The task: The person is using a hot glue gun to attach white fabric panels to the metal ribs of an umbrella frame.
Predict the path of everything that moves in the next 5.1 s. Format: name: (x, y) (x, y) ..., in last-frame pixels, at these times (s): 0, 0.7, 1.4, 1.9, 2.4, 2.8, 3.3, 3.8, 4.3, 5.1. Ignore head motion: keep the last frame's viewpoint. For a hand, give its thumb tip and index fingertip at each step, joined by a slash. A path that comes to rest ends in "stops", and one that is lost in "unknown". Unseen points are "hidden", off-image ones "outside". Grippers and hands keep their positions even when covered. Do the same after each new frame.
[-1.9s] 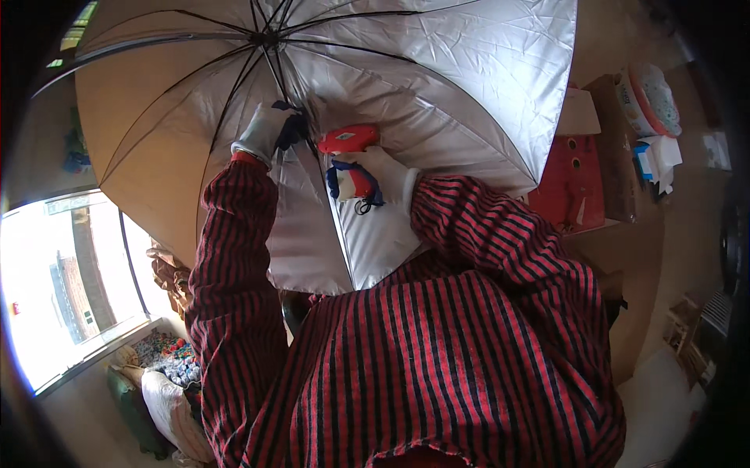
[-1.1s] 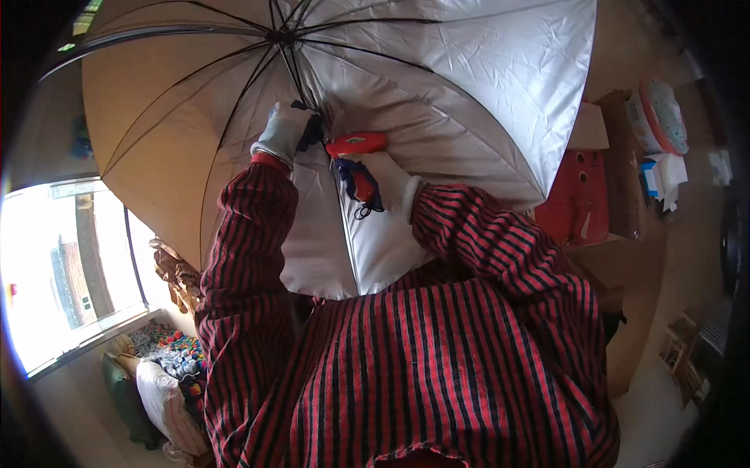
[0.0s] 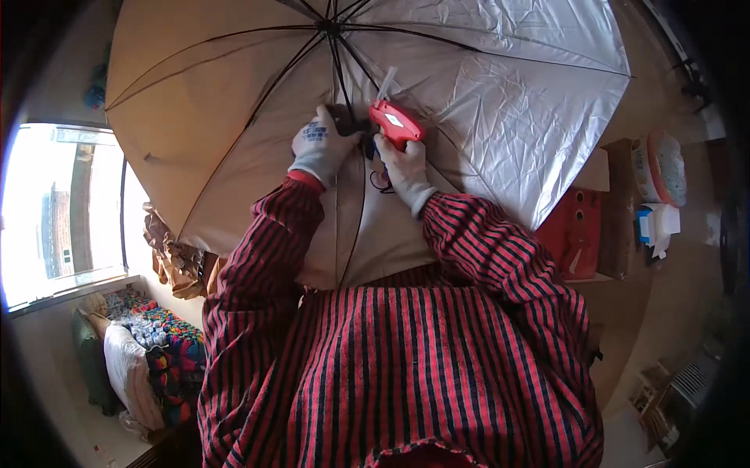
open silver umbrella with black ribs: (329, 27) (338, 34) (344, 35) (338, 35) (335, 37) (321, 12) (353, 31) (349, 33) stops
red glue gun: (395, 129) (377, 146) (376, 162) (376, 160) (373, 158) (380, 121) (386, 137) (377, 159) stops
left hand: (352, 130)/(323, 113) (342, 113)/(331, 116) (337, 126)/(335, 128) (333, 129)/(334, 129) (339, 128)/(337, 130) (269, 77)/(263, 73) (339, 113)/(326, 107) (348, 115)/(341, 114) (344, 118)/(340, 121) (347, 115)/(343, 124)
right hand: (380, 134)/(381, 140) (362, 152)/(367, 161) (359, 169)/(363, 179) (365, 160)/(366, 166) (359, 160)/(354, 165) (365, 131)/(366, 130) (372, 145)/(374, 142) (364, 163)/(365, 168) (363, 168)/(365, 173) (371, 161)/(367, 164)

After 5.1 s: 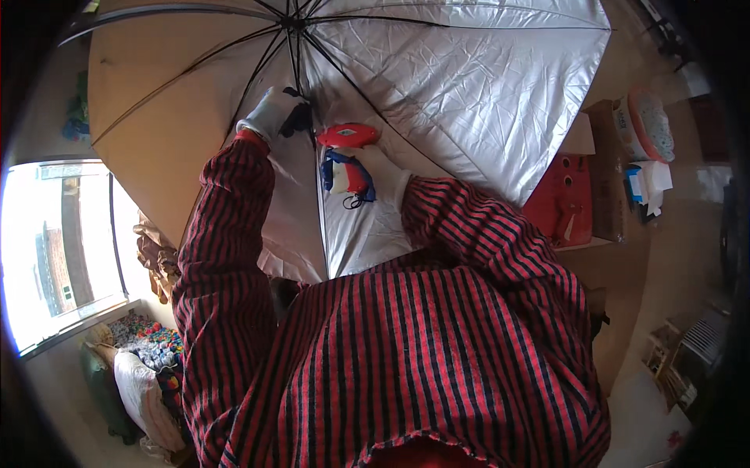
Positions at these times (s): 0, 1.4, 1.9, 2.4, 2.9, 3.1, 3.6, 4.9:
open silver umbrella with black ribs: (293, 25) (291, 27) (290, 28) (285, 31) (284, 31) (288, 29) (290, 28) (270, 21)
red glue gun: (348, 145) (342, 152) (349, 146) (344, 146) (346, 145) (344, 144) (349, 143) (341, 104)
left hand: (307, 105)/(304, 115) (294, 116)/(295, 116) (302, 116)/(303, 120) (300, 110)/(303, 112) (303, 110)/(304, 112) (305, 115)/(302, 116) (308, 117)/(305, 122) (226, 92)/(220, 81)
right hand: (336, 148)/(333, 151) (329, 159)/(332, 161) (337, 148)/(332, 152) (336, 150)/(337, 148) (336, 147)/(331, 148) (336, 147)/(331, 147) (340, 147)/(334, 151) (326, 118)/(328, 114)

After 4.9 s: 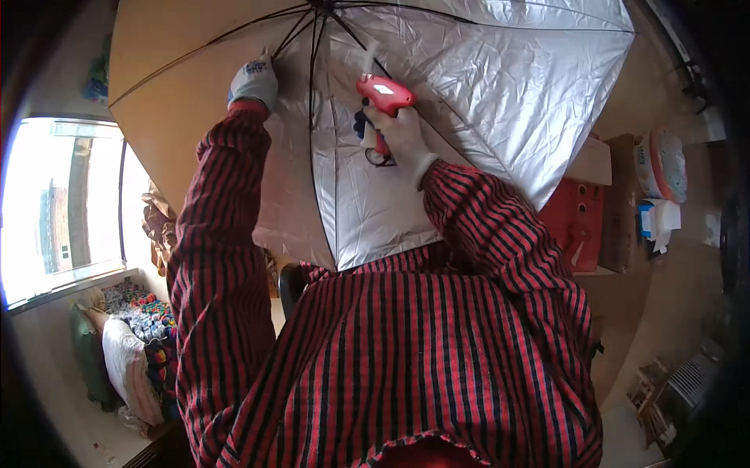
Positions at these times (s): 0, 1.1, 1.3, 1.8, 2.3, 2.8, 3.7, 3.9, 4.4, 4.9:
open silver umbrella with black ribs: (322, 7) (344, 16) (343, 15) (344, 15) (341, 16) outside (349, 18) (353, 20) (356, 21) (347, 22)
red glue gun: (384, 101) (376, 143) (377, 145) (381, 143) (386, 140) (382, 124) (381, 129) (380, 139) (380, 150) (377, 152)
left hand: (266, 69)/(261, 58) (342, 100)/(336, 97) (338, 103)/(333, 101) (345, 100)/(340, 105) (344, 99)/(341, 100) (302, 74)/(296, 72) (343, 99)/(331, 98) (350, 104)/(339, 99) (348, 107)/(343, 103) (349, 106)/(343, 105)
right hand: (368, 112)/(369, 108) (362, 145)/(361, 155) (361, 151)/(362, 158) (371, 144)/(364, 145) (373, 139)/(366, 145) (371, 127)/(364, 134) (363, 137)/(365, 137) (365, 144)/(366, 147) (361, 155)/(363, 160) (366, 155)/(364, 161)

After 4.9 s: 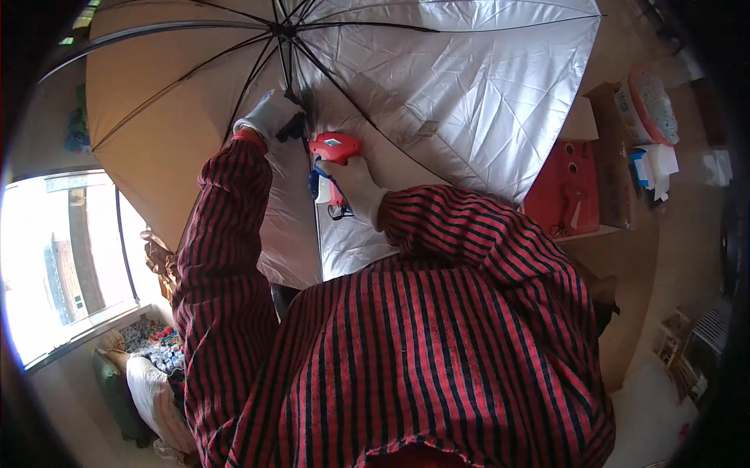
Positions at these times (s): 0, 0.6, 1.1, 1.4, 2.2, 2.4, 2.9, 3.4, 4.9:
open silver umbrella with black ribs: (285, 30) (291, 29) (288, 29) (289, 30) (292, 26) (271, 7) (301, 22) (308, 23) (307, 21)
red glue gun: (334, 153) (339, 152) (341, 153) (342, 153) (343, 148) (341, 125) (345, 124) (343, 136) (349, 154)
left hand: (304, 112)/(298, 112) (307, 114)/(302, 115) (306, 109)/(302, 110) (301, 107)/(298, 106) (298, 110)/(300, 107) (258, 95)/(250, 95) (252, 90)/(235, 81) (301, 101)/(288, 99) (309, 101)/(308, 112)
right hand: (323, 159)/(324, 165) (325, 158)/(325, 163) (331, 153)/(326, 160) (318, 181)/(315, 177) (330, 150)/(324, 154) (325, 132)/(322, 130) (329, 135)/(331, 133) (330, 147)/(334, 147) (328, 167)/(325, 162)

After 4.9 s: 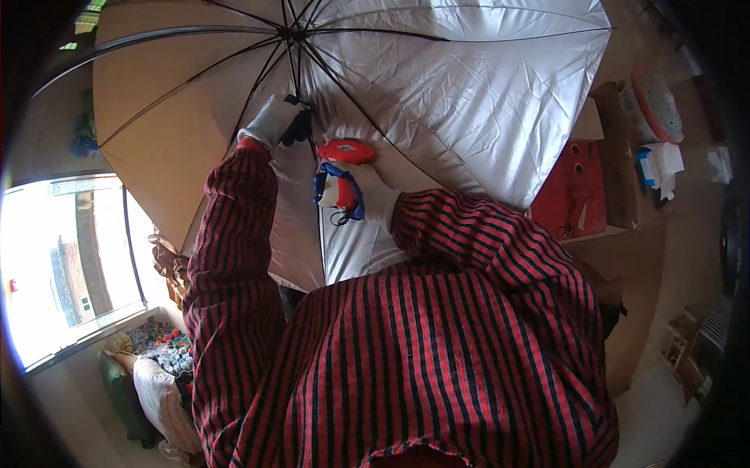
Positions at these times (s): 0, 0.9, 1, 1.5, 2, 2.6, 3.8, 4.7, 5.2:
open silver umbrella with black ribs: (294, 34) (282, 43) (286, 43) (267, 17) (280, 43) (275, 50) (276, 60) (273, 62) (270, 53)
red glue gun: (346, 160) (340, 162) (343, 161) (341, 137) (334, 132) (329, 154) (334, 181) (334, 184) (324, 172)
left hand: (303, 112)/(303, 123) (292, 119)/(294, 122) (296, 121)/(297, 126) (251, 108)/(249, 104) (234, 108)/(218, 104) (292, 131)/(282, 132) (297, 140)/(293, 147) (296, 146)/(295, 150) (274, 135)/(273, 130)
right hand: (326, 174)/(322, 170) (331, 162)/(325, 172) (333, 161)/(326, 172) (326, 140)/(322, 148) (322, 144)/(323, 143) (319, 169)/(322, 168) (318, 192)/(326, 194) (322, 189)/(322, 188) (315, 171)/(311, 176)

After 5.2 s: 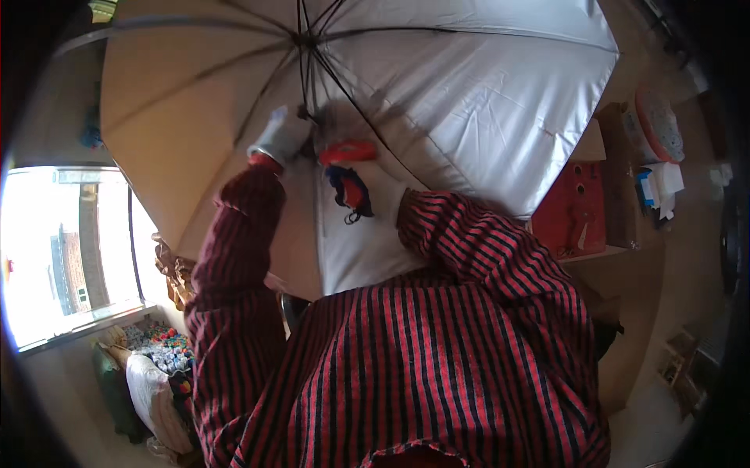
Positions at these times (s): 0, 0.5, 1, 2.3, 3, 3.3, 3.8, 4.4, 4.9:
open silver umbrella with black ribs: (305, 41) (270, 24) (286, 23) (293, 27) (288, 26) (284, 26) (288, 32) stops
red glue gun: (348, 160) (343, 132) (339, 119) (347, 142) (356, 139) (353, 135) (394, 140) (606, 198) (550, 216)
left hand: (299, 121)/(298, 117) (236, 95)/(234, 93) (269, 93)/(249, 92) (313, 107)/(307, 109) (311, 109)/(311, 115) (311, 99)/(310, 108) (313, 107)/(313, 113) (267, 109)/(277, 109) (251, 27)/(291, 36)
right hand: (340, 158)/(335, 163) (328, 146)/(330, 147) (326, 129)/(329, 132) (333, 153)/(340, 157) (341, 141)/(341, 140) (339, 137)/(338, 141) (385, 143)/(379, 147) (596, 187)/(587, 184) (543, 215)/(562, 207)

